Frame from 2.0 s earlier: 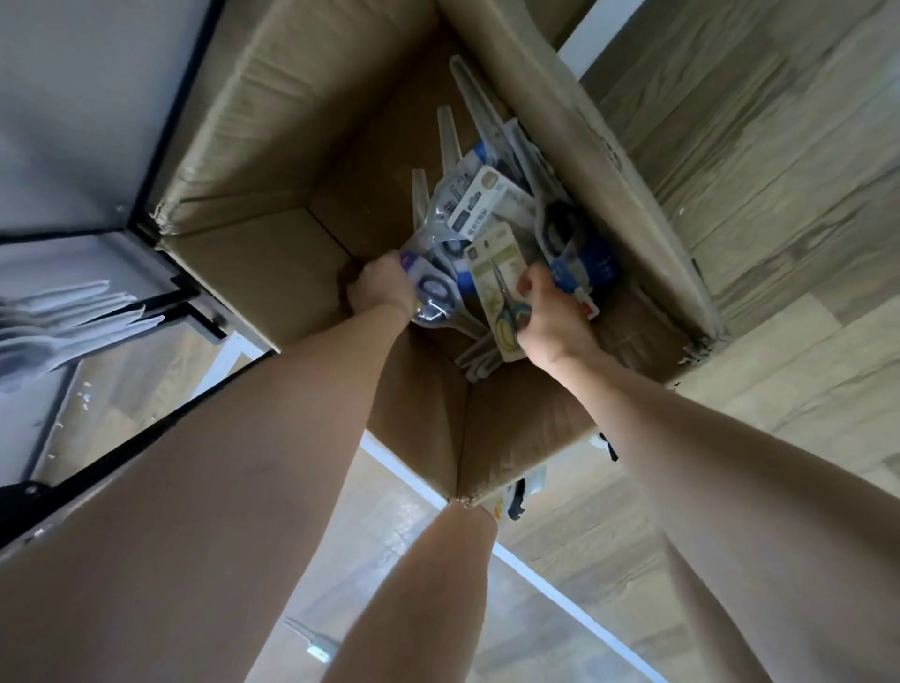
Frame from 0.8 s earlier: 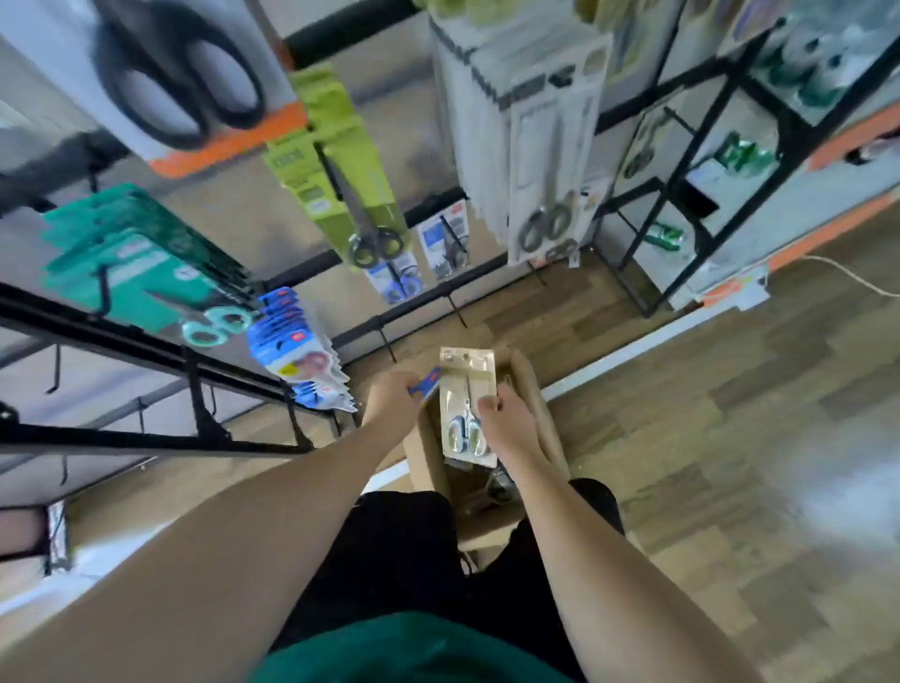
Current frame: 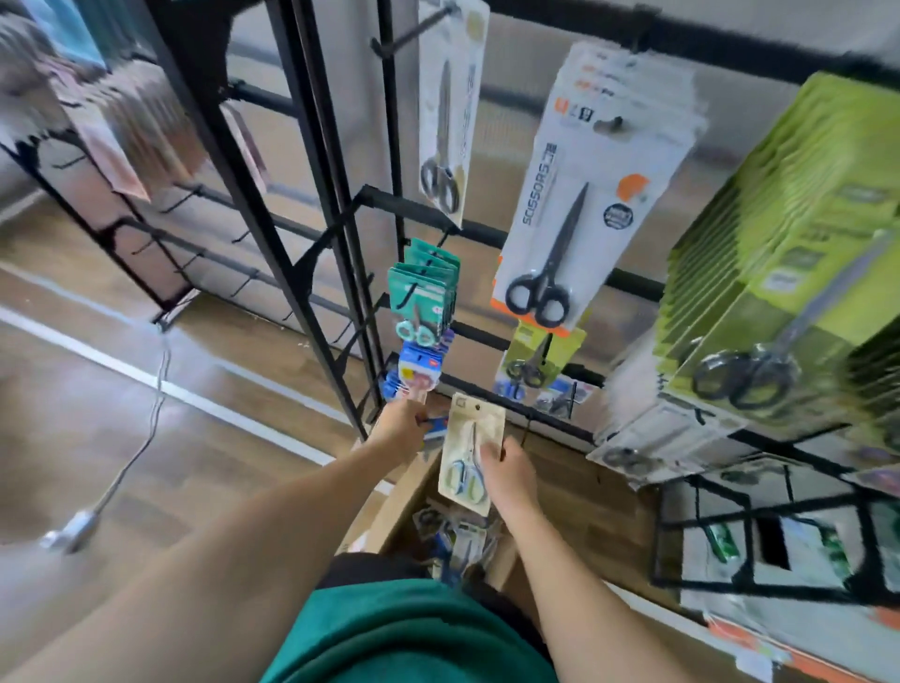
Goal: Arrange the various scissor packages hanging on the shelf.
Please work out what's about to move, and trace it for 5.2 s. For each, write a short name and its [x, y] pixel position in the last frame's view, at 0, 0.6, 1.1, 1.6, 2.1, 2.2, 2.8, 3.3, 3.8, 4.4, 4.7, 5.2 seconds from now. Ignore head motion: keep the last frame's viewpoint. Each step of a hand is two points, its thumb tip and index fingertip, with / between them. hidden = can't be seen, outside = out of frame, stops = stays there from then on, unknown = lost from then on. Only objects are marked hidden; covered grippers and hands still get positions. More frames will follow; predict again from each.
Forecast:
beige pack of blue-handled scissors: [471, 453] [473, 445] [471, 447] [492, 506] [542, 522] [545, 523] [631, 585] [675, 589] [621, 553] [604, 536] [602, 537] [639, 557]
blue-top scissors pack with yellow sticker: [435, 428] [405, 422] [400, 400] [432, 450] [552, 488] [563, 493] [669, 558] [793, 585] [675, 532] [651, 510] [654, 508] [725, 538]
left hand: [426, 424]/[425, 428] [405, 406]/[408, 407] [421, 394]/[427, 397] [457, 430]/[459, 435] [497, 470]/[495, 465] [501, 473]/[504, 467] [579, 523]/[582, 528] [637, 547]/[644, 559] [596, 501]/[596, 502] [592, 477]/[593, 481] [591, 480]/[594, 485] [613, 519]/[611, 511]
right hand: [486, 441]/[489, 444] [491, 431]/[487, 440] [490, 433]/[484, 433] [515, 496]/[509, 503] [559, 514]/[552, 521] [562, 513]/[556, 514] [653, 582]/[643, 584] [693, 592]/[685, 597] [635, 558]/[626, 559] [616, 537]/[611, 538] [614, 538]/[610, 540] [651, 558]/[646, 561]

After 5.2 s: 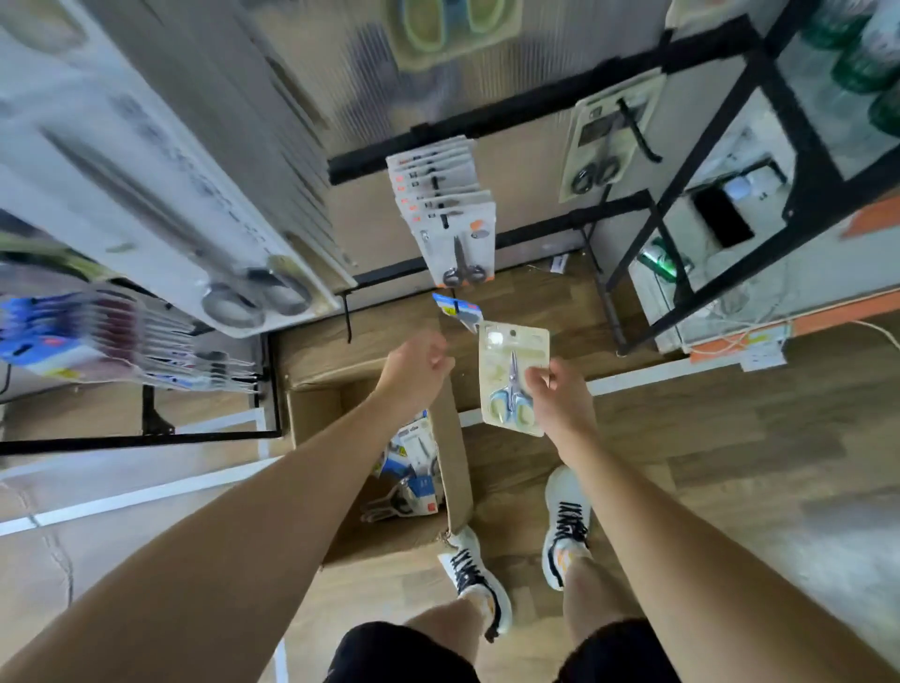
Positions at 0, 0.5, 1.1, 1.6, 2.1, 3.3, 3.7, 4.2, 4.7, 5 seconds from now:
beige pack of blue-handled scissors: [513, 377] [497, 398] [668, 240] [719, 224] [755, 187] outside outside stops
left hand: [448, 358]/[448, 347] [446, 314]/[460, 322] [666, 48]/[680, 76] [645, 159]/[623, 169] [680, 86]/[648, 90] outside/[405, 46] [422, 72]/[380, 94] [230, 439]/[233, 395] [106, 582]/[130, 544] [245, 523]/[245, 517]
right hand: [529, 368]/[527, 375] [524, 387]/[528, 375] [829, 46]/[796, 101] [790, 126]/[771, 137] [842, 9]/[799, 80] outside [485, 48]/[507, 27] [322, 418]/[341, 347] [180, 600]/[227, 513] [285, 549]/[308, 504]

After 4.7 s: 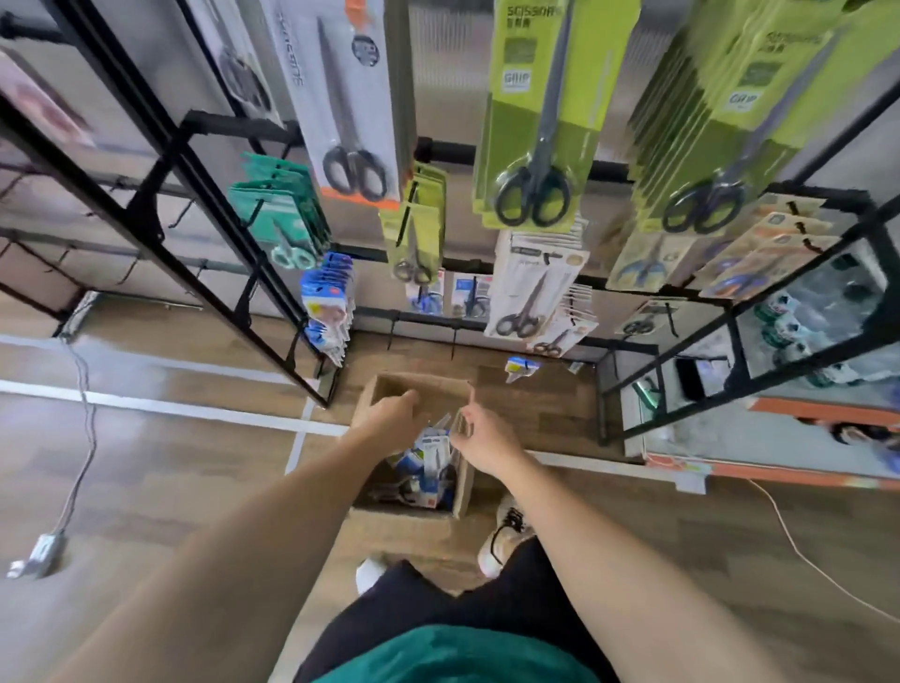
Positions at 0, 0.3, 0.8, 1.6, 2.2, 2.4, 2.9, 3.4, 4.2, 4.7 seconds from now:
white pack of black scissors: hidden hidden hidden [429, 450] [432, 454] [432, 454] [422, 409] [430, 369] [470, 328] [543, 287]
left hand: [427, 412]/[418, 404] [415, 430]/[405, 429] [408, 435]/[400, 430] [399, 447]/[399, 432] [404, 448]/[404, 435] [406, 446]/[408, 432] [405, 410]/[404, 397] [423, 355]/[420, 354] [452, 318]/[453, 289] [501, 314]/[514, 281]
right hand: [449, 432]/[461, 409] [430, 452]/[441, 436] [420, 439]/[426, 423] [422, 453]/[422, 437] [436, 440]/[429, 424] [432, 435]/[428, 434] [430, 391]/[427, 394] [444, 351]/[437, 348] [488, 320]/[485, 318] [570, 286]/[570, 271]

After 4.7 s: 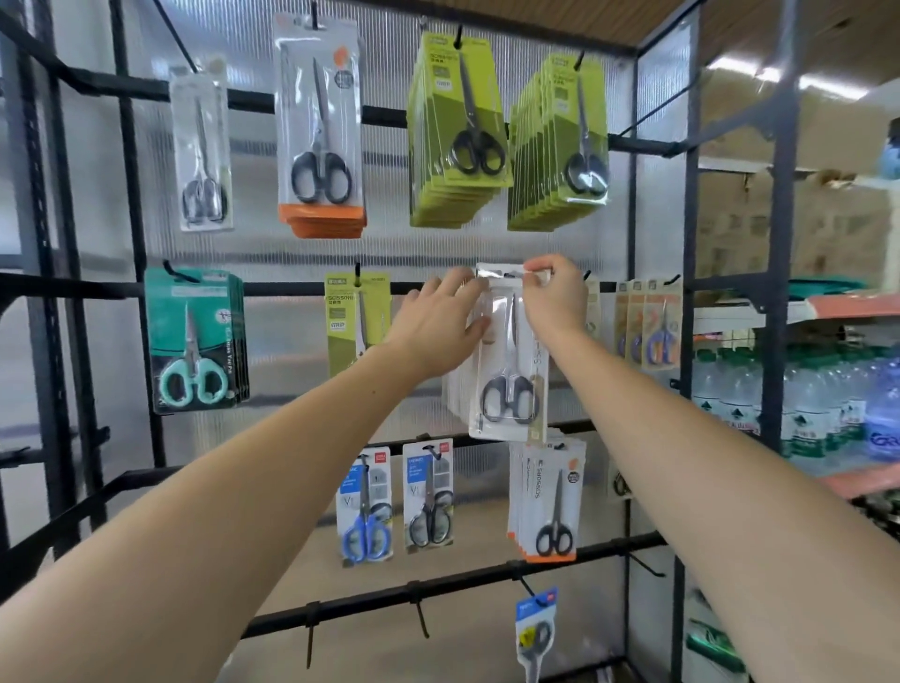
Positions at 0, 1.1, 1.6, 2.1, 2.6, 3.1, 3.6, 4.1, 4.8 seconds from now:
white pack of black scissors: [510, 355] [507, 376] stops
left hand: [487, 312]/[484, 276] [422, 421]/[412, 398] outside outside outside outside outside outside outside
right hand: [535, 274]/[528, 265] [453, 411]/[447, 400] outside outside outside outside outside outside outside

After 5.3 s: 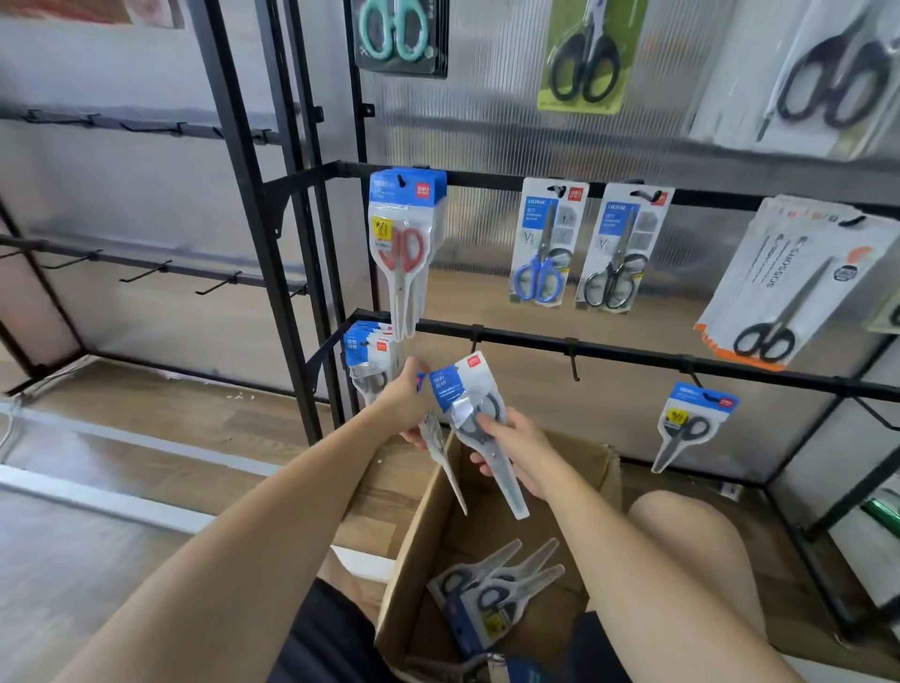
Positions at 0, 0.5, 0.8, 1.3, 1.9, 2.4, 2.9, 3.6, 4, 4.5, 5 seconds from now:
blue-top scissors pack with yellow sticker: [435, 439] [445, 417] [523, 402] [482, 416] [336, 399] [329, 400] [325, 398] [326, 397] [337, 402] [534, 411] [702, 452]
blue-and-white pack of grey scissors: [477, 418] [499, 423] [558, 430] [536, 423] [394, 408] [377, 397] [372, 401] [369, 397] [369, 371] stops
left hand: [430, 401]/[431, 371] [459, 390]/[462, 356] [524, 396]/[522, 377] [480, 376]/[477, 374] [322, 358]/[327, 353] [318, 359]/[322, 363] [319, 358]/[321, 363] [321, 360]/[323, 362] [335, 367]/[339, 365] [514, 357]/[508, 341] [691, 423]/[702, 387]
right hand: [475, 419]/[475, 419] [503, 396]/[502, 395] [577, 404]/[569, 393] [538, 395]/[536, 385] [386, 361]/[378, 367] [376, 349]/[379, 350] [379, 349]/[378, 357] [375, 349]/[372, 360] [366, 382]/[368, 371] [554, 380]/[547, 369] [724, 422]/[711, 428]

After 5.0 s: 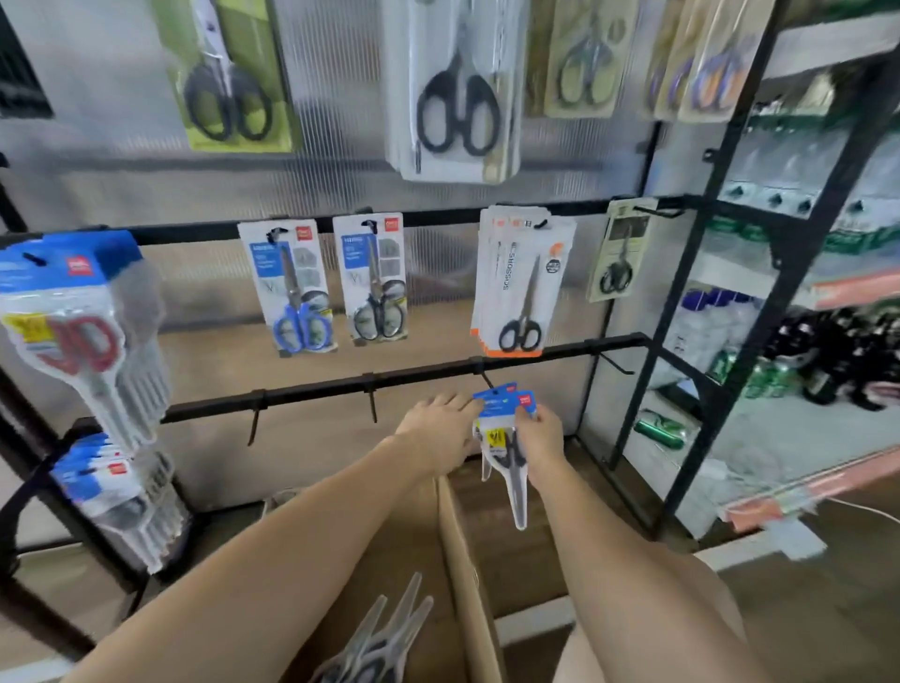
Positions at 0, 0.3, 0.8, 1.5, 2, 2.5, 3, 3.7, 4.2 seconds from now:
blue-top scissors pack with yellow sticker: [508, 444] [513, 438] [492, 426] [489, 434] stops
blue-top scissors pack with yellow sticker: [372, 674] [372, 674] [372, 674] [372, 674] [372, 674] [400, 644] [392, 652] [354, 553] [404, 490]
blue-top scissors pack with yellow sticker: [332, 675] [332, 675] [332, 675] [332, 675] [332, 675] [338, 677] [343, 673] [307, 580] [375, 503]
left hand: [479, 434]/[482, 393] [493, 434]/[495, 400] [479, 436]/[479, 411] [360, 585]/[351, 561] [337, 677]/[334, 663] [340, 668]/[333, 643] [351, 663]/[348, 635] [329, 564]/[312, 543] [375, 487]/[365, 463]
right hand: [515, 412]/[508, 420] [521, 402]/[513, 412] [499, 415]/[511, 420] [385, 603]/[385, 582] [385, 677]/[365, 646] [410, 612]/[403, 619] [401, 621]/[371, 626] [345, 511]/[346, 513] [402, 439]/[398, 438]

